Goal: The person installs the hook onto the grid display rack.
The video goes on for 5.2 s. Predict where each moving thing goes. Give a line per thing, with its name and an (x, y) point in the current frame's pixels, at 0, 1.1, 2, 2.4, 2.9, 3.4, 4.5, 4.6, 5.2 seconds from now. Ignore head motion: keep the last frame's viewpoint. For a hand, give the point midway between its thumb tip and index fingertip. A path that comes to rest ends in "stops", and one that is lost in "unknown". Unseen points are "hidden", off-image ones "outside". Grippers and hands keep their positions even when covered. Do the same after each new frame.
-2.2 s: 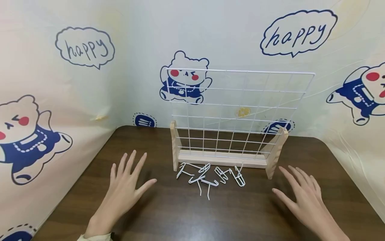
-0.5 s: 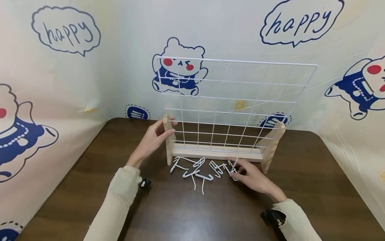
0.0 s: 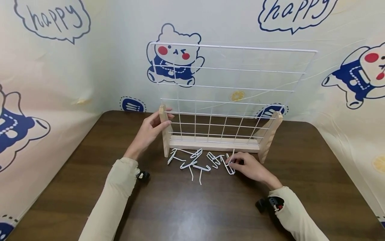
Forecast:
white metal hook: (229, 164) (230, 165) (230, 161) (230, 160) (232, 157) (241, 146) (255, 136) (257, 135) (269, 120)
right hand: (223, 165) (226, 163) (226, 162) (225, 161) (228, 156) (237, 145) (251, 135) (253, 133) (265, 119)

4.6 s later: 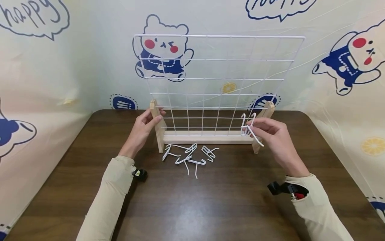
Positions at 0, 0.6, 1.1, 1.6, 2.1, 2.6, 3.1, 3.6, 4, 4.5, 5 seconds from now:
white metal hook: (249, 127) (260, 111) (270, 101) (275, 88) (282, 75) (283, 71) (281, 77) stops
right hand: (245, 125) (256, 111) (265, 99) (271, 87) (278, 74) (278, 71) (275, 82) (270, 99) (254, 111) (231, 126) (216, 129)

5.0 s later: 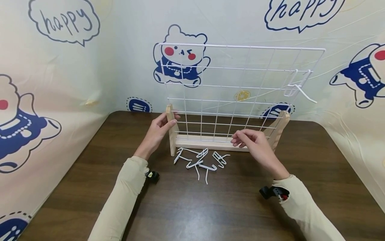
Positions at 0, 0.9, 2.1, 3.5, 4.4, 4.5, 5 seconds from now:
white metal hook: (220, 159) (220, 159) (223, 165) (229, 158) (230, 153) (230, 152) (229, 149)
right hand: (230, 135) (217, 154) (219, 163) (225, 158) (227, 152) (228, 151) (226, 149)

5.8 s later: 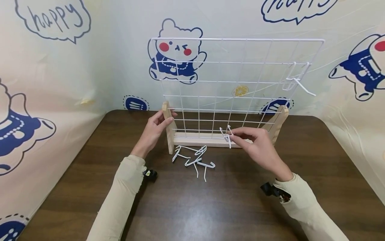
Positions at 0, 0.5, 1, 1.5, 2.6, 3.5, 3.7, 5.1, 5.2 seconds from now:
white metal hook: (227, 137) (231, 126) (230, 117) (231, 104) (232, 77) stops
right hand: (224, 136) (228, 126) (227, 116) (227, 105) (226, 77) (230, 84) (232, 89) (211, 125) (208, 129)

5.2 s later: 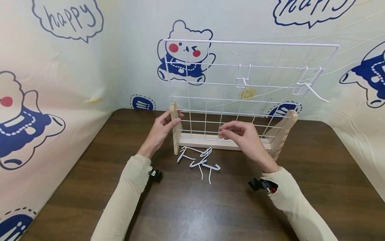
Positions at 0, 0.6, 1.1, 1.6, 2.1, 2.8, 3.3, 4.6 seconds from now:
white metal hook: (205, 153) (205, 153) (207, 158) (208, 161) (229, 162) (225, 165) (227, 162) (226, 156)
white metal hook: (199, 165) (199, 165) (198, 169) (197, 173) stops
right hand: (215, 130) (202, 148) (206, 156) (209, 160) (231, 161) (228, 161) (227, 158) (219, 156)

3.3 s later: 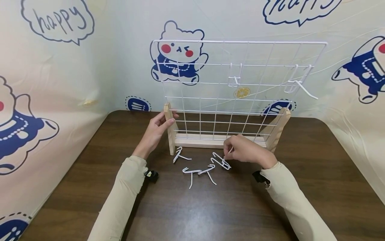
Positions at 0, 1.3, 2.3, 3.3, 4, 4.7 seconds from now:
white metal hook: (221, 161) (221, 155) (217, 148) (204, 130) (196, 113) (183, 104)
right hand: (221, 158) (214, 155) (209, 148) (199, 135) (189, 116) (185, 102)

